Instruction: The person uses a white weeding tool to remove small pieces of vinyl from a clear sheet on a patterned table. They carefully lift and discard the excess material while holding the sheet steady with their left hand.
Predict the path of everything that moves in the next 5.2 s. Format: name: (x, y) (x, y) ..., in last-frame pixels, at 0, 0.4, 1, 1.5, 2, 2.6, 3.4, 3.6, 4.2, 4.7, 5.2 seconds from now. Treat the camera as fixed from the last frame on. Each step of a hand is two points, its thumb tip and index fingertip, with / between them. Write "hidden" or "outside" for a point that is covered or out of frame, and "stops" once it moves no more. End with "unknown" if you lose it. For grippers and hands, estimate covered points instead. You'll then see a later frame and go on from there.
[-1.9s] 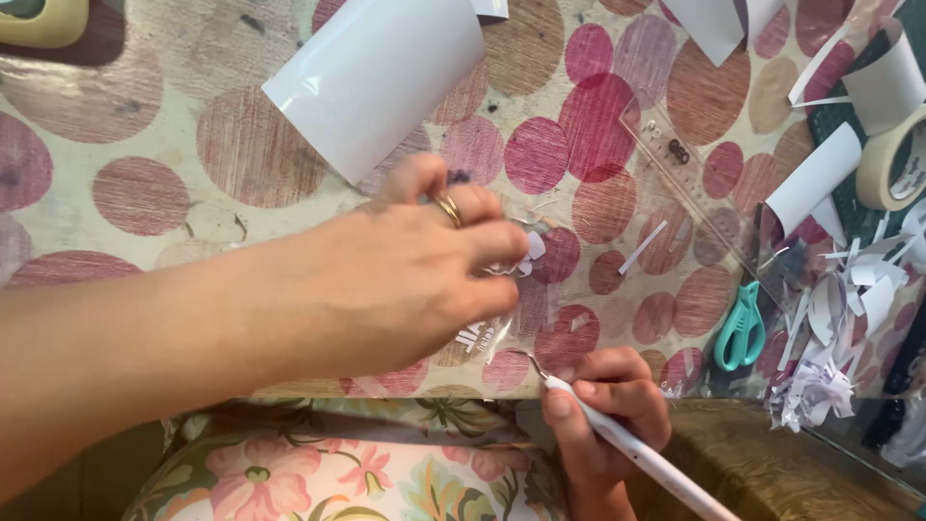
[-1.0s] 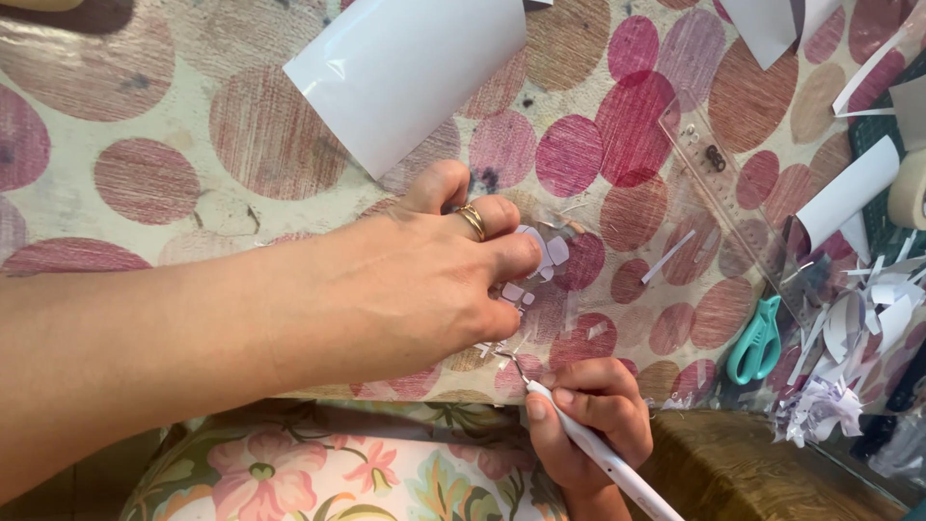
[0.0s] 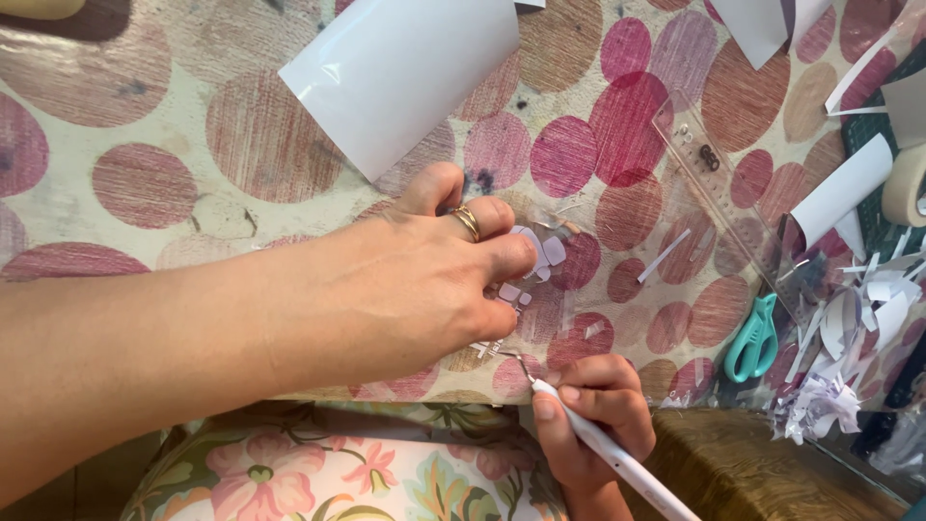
white weeding tool: (615, 456) (627, 465) (639, 482) (601, 473) (584, 451) (598, 448) (598, 452) (603, 454) outside (767, 513) (735, 476)
clear sheet with white vinyl lettering: (514, 297) (512, 307) (517, 314) (507, 304) (506, 302) (508, 304) (507, 299) (511, 298) (516, 301) (504, 267) (498, 266)
left hand: (467, 324)/(465, 333) (477, 296)/(525, 309) (462, 325)/(466, 311) (462, 282)/(496, 302) (467, 284)/(503, 300) (477, 281)/(495, 290) (471, 168)/(474, 212) (479, 276)/(498, 277) (468, 300)/(498, 302) (448, 299)/(499, 254) (439, 294)/(483, 251)
right hand: (545, 396)/(569, 403) (584, 415)/(607, 406) (595, 421)/(622, 420) (520, 394)/(557, 407) (501, 380)/(533, 397) (505, 380)/(547, 398) (506, 381)/(546, 399) (509, 385)/(546, 402) (756, 466)/(767, 481) (792, 463)/(778, 472) (767, 431)/(759, 433)

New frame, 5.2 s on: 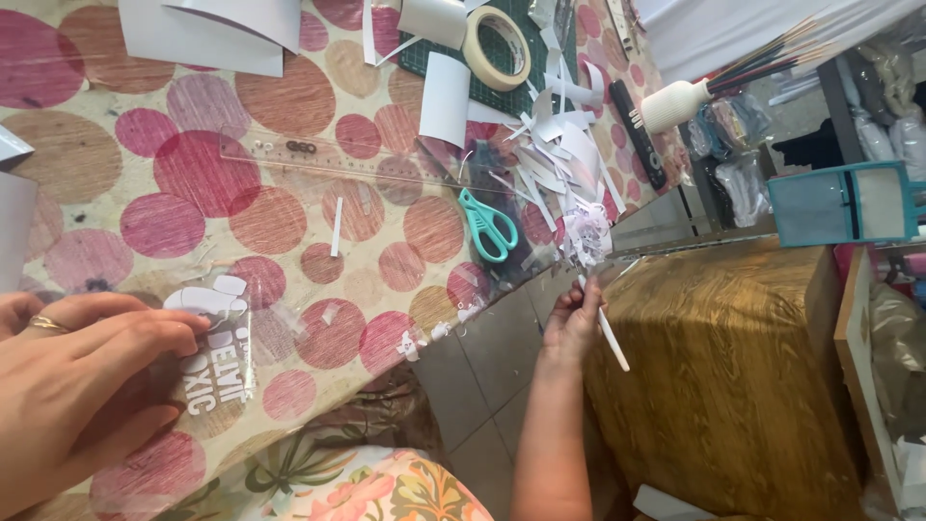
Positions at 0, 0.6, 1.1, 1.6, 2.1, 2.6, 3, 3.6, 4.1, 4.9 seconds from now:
white weeding tool: (605, 327) (617, 350) (546, 344) (337, 359) (334, 357) (347, 357) (335, 368) (337, 357) (335, 342) (332, 349)
clear sheet with white vinyl lettering: (211, 344) (214, 346) (219, 358) (213, 369) (197, 371) stops
left hand: (170, 404)/(182, 345) (174, 413)/(191, 336) (177, 411)/(163, 388) (164, 412)/(152, 399) (156, 392)/(153, 395) (156, 393)/(158, 396) (161, 395)/(163, 396) (158, 400)/(164, 408) (159, 402)/(168, 416) (155, 402)/(166, 418)
right hand: (594, 279)/(594, 284) (590, 296)/(606, 303) (491, 302)/(505, 299) (244, 374)/(275, 362) (241, 376)/(275, 365) (252, 377)/(289, 365) (244, 379)/(275, 368) (242, 373)/(276, 360) (246, 364)/(284, 354) (242, 371)/(279, 358)

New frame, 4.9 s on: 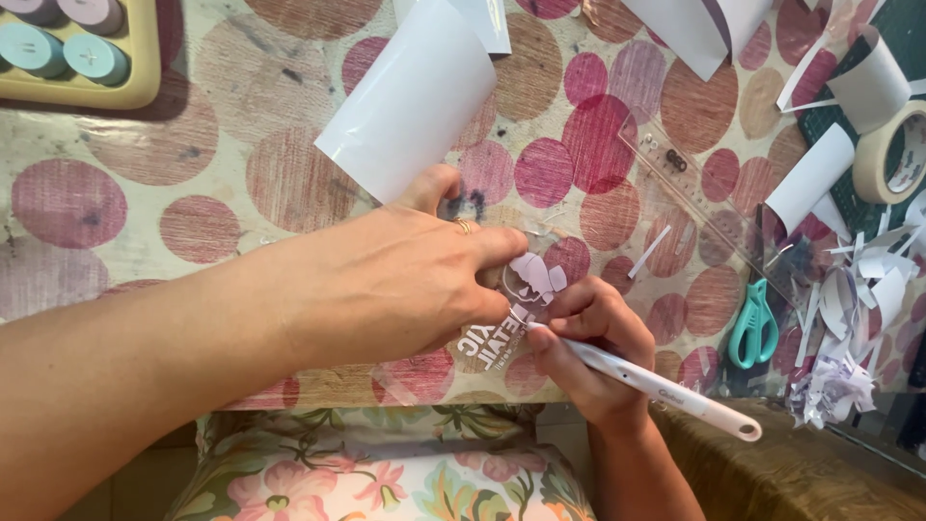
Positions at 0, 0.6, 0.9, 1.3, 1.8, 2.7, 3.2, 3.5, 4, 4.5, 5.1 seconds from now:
white weeding tool: (637, 378) (640, 382) (646, 386) (635, 395) (672, 377) (797, 486) (784, 479) (763, 468) (760, 466) (805, 504) outside
clear sheet with white vinyl lettering: (503, 311) (504, 310) (504, 310) (503, 311) (506, 309) (466, 282) (466, 277) (465, 275) (464, 272) (466, 276) (531, 295)
left hand: (463, 314)/(456, 329) (460, 315)/(453, 327) (462, 314)/(447, 329) (462, 311)/(447, 328) (460, 313)/(452, 329) (442, 318)/(471, 286) (439, 312)/(469, 280) (437, 310)/(467, 281) (437, 308)/(467, 278) (433, 319)/(470, 281) (571, 382)/(612, 361)
right hand: (533, 333)/(569, 344) (534, 337)/(571, 347) (539, 339)/(572, 348) (530, 340)/(565, 351) (570, 346)/(602, 354) (810, 441)/(803, 449) (795, 426)/(797, 437) (767, 420)/(782, 425) (765, 422)/(776, 425) (812, 453)/(813, 457) outside

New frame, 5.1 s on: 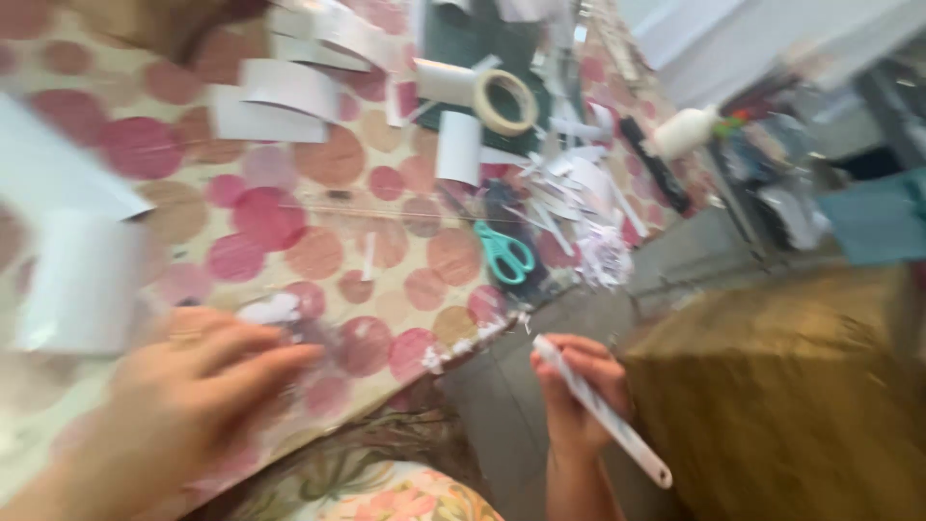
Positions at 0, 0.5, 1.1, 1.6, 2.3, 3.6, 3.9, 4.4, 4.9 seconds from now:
white weeding tool: (599, 410) (555, 476) (575, 493) (690, 478) (619, 429) (371, 330) (375, 338) (375, 345) (378, 352)
clear sheet with white vinyl lettering: (271, 347) (269, 350) (269, 350) (269, 350) (269, 350) (238, 370) (262, 362) stops
left hand: (280, 383)/(306, 350) (424, 428)/(430, 427) (453, 476)/(449, 455) (508, 470)/(497, 473) (329, 450)/(335, 421) (196, 389)/(221, 388) (207, 407)/(245, 401) (211, 416)/(249, 405) (203, 419)/(250, 408)
right hand: (545, 371)/(568, 361) (480, 470)/(499, 451) (501, 484)/(514, 465) (630, 436)/(650, 433) (572, 404)/(591, 399) (307, 346)/(325, 337) (312, 348)/(336, 347) (311, 359)/(335, 351) (314, 367)/(341, 357)

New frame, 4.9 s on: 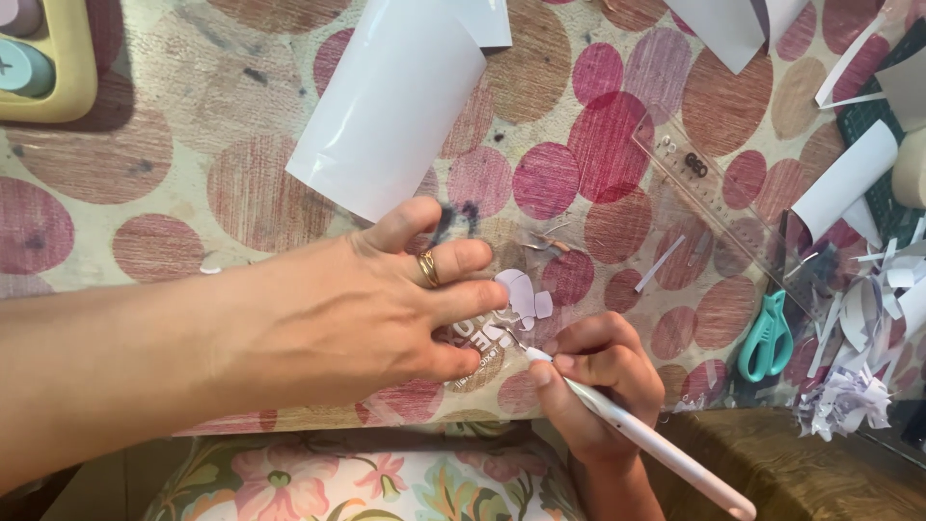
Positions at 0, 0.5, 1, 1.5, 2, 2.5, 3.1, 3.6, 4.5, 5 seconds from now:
white weeding tool: (631, 427) (631, 423) (634, 422) (646, 414) (639, 420) (640, 421) (645, 423) (650, 425) (663, 416) (645, 455)
left hand: (408, 347)/(452, 361) (416, 349)/(457, 363) (416, 349)/(454, 364) (405, 346)/(455, 366) (401, 344)/(461, 365) (411, 352)/(459, 364) (406, 351)/(459, 366) (404, 348)/(471, 367) (403, 372)/(477, 381) (411, 349)/(460, 344)
right hand: (537, 366)/(573, 381) (538, 363)/(572, 375) (540, 362)/(572, 376) (547, 361)/(579, 373) (542, 361)/(575, 375) (547, 364)/(579, 377) (548, 365)/(581, 376) (551, 366)/(586, 384) (570, 370)/(598, 385) (562, 375)/(580, 393)

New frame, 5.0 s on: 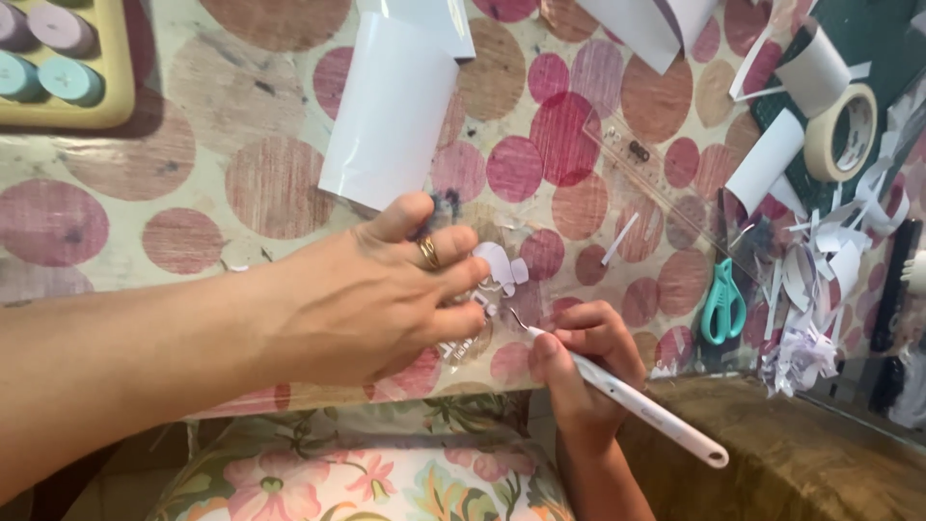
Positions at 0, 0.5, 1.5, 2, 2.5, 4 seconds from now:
white weeding tool: (624, 394) (614, 377) (773, 478) (761, 430) (749, 431) (742, 454)
clear sheet with white vinyl lettering: (476, 302) (478, 300) (456, 291) (457, 288) (451, 281) (479, 283)
left hand: (410, 324)/(453, 317) (418, 335)/(474, 314) (409, 310)/(456, 265) (424, 264)/(466, 245) (410, 257)/(455, 235) (441, 271)/(474, 248)
right hand: (546, 335)/(563, 349) (536, 331)/(557, 346) (781, 429)/(794, 437) (763, 386)/(775, 395) (774, 401)/(763, 392) (765, 436)/(757, 427)

